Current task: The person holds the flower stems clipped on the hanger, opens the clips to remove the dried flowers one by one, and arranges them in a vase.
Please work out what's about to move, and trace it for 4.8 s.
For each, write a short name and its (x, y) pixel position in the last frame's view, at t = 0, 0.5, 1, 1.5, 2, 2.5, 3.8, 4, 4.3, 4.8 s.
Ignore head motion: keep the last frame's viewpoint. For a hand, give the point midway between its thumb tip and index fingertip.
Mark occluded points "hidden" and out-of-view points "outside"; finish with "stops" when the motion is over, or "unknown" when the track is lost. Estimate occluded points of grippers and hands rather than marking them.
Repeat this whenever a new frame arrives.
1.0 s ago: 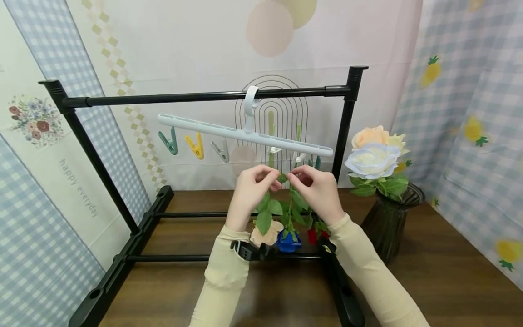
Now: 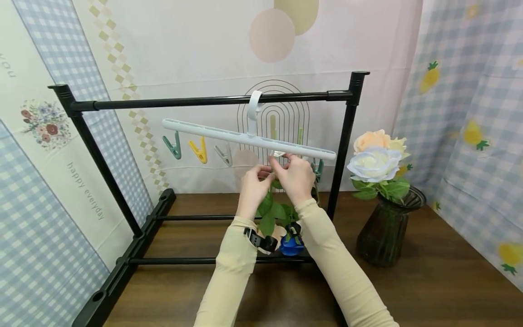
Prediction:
peach rose with leafy stem: (270, 213) (272, 216) (269, 218) (265, 220) (260, 219) (263, 225) (256, 246) (258, 248) (263, 248) (266, 250)
pale blue clip hanger: (252, 140) (252, 140) (255, 143) (257, 143) (259, 142) stops
left hand: (276, 171) (278, 173) (277, 175) (274, 176) (270, 177) (269, 180) (268, 203) (273, 207) (278, 212) (286, 219)
right hand: (277, 155) (278, 155) (279, 155) (280, 157) (280, 157) (282, 156) (270, 196) (274, 206) (278, 211) (288, 218)

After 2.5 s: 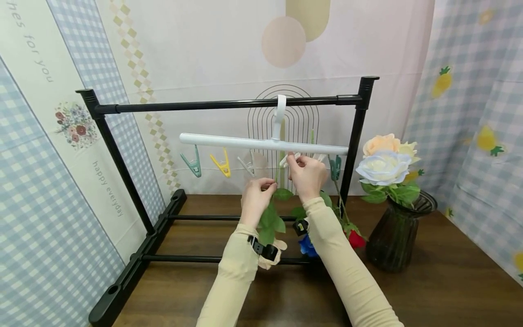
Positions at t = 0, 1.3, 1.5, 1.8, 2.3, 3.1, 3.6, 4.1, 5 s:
peach rose with leafy stem: (272, 225) (265, 245) (268, 246) (273, 246) (275, 249) (287, 235) (298, 218) (297, 196) (468, 95)
left hand: (278, 181) (277, 204) (282, 208) (287, 213) (295, 219) (299, 209) (287, 211) (267, 212) (328, 204)
right hand: (292, 159) (279, 196) (283, 206) (287, 211) (297, 218) (315, 212) (340, 199) (372, 188) (454, 152)

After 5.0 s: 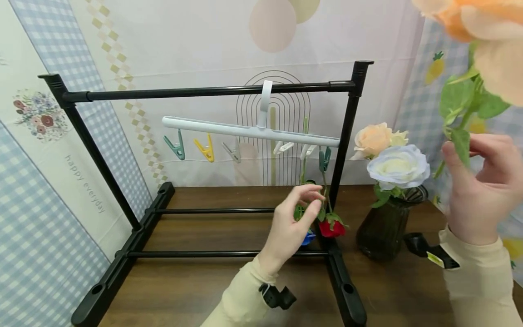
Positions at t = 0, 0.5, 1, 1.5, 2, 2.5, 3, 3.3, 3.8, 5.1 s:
peach rose with leafy stem: (478, 77) (490, 73) (473, 99) (476, 124) (440, 141) (381, 169) (377, 169) stops
deep blue rose with leafy stem: (307, 236) (307, 236) (307, 236) (307, 236) (307, 236) (307, 236) (307, 236) (307, 236) (307, 236) (300, 224)
left hand: (323, 195) (365, 217) (372, 216) (384, 214) (384, 215) (383, 214) (383, 213) (378, 214) (335, 203) (305, 174)
right hand: (452, 140) (450, 146) (434, 165) (420, 180) (408, 195) (406, 197) unknown

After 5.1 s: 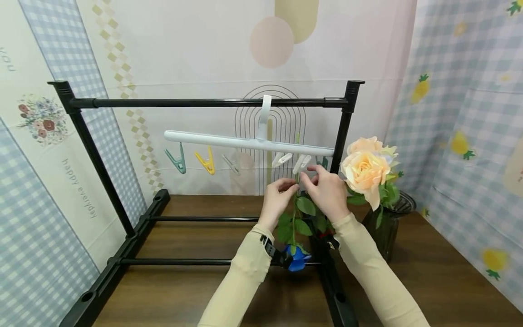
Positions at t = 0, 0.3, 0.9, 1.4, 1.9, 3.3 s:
deep blue rose with leafy stem: (296, 229) (296, 231) (293, 235) (284, 241) (277, 252) (283, 269)
left hand: (300, 183) (301, 184) (299, 188) (290, 193) (284, 200) (285, 223)
right hand: (305, 170) (304, 163) (302, 163) (301, 167) (294, 200) (287, 236)

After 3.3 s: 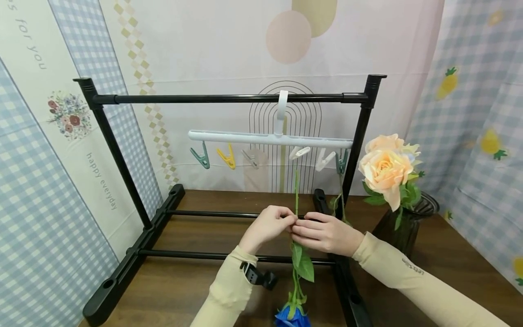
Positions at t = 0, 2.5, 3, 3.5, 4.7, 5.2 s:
deep blue rose with leafy stem: (297, 268) hidden outside outside (440, 174) (433, 177)
left hand: (299, 221) (391, 225) (401, 222) (399, 221) stops

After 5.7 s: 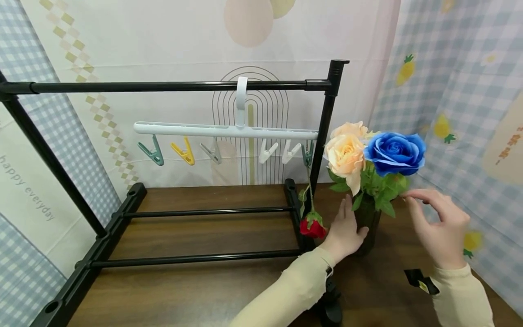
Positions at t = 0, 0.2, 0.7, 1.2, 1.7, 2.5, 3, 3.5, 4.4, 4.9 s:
small red rose: (312, 223) (312, 223) (312, 223) (310, 223) (309, 222) (295, 232) (294, 241) (287, 245) (263, 250) (259, 259)
left hand: (360, 210) (365, 219) (312, 184) (312, 178) (312, 178) (299, 185) (298, 195) (295, 198) (284, 209) (294, 224)
right hand: (408, 194) (406, 201) (352, 223) (318, 227) (308, 218) (301, 172) (296, 166) (300, 174) (302, 189) (292, 224)

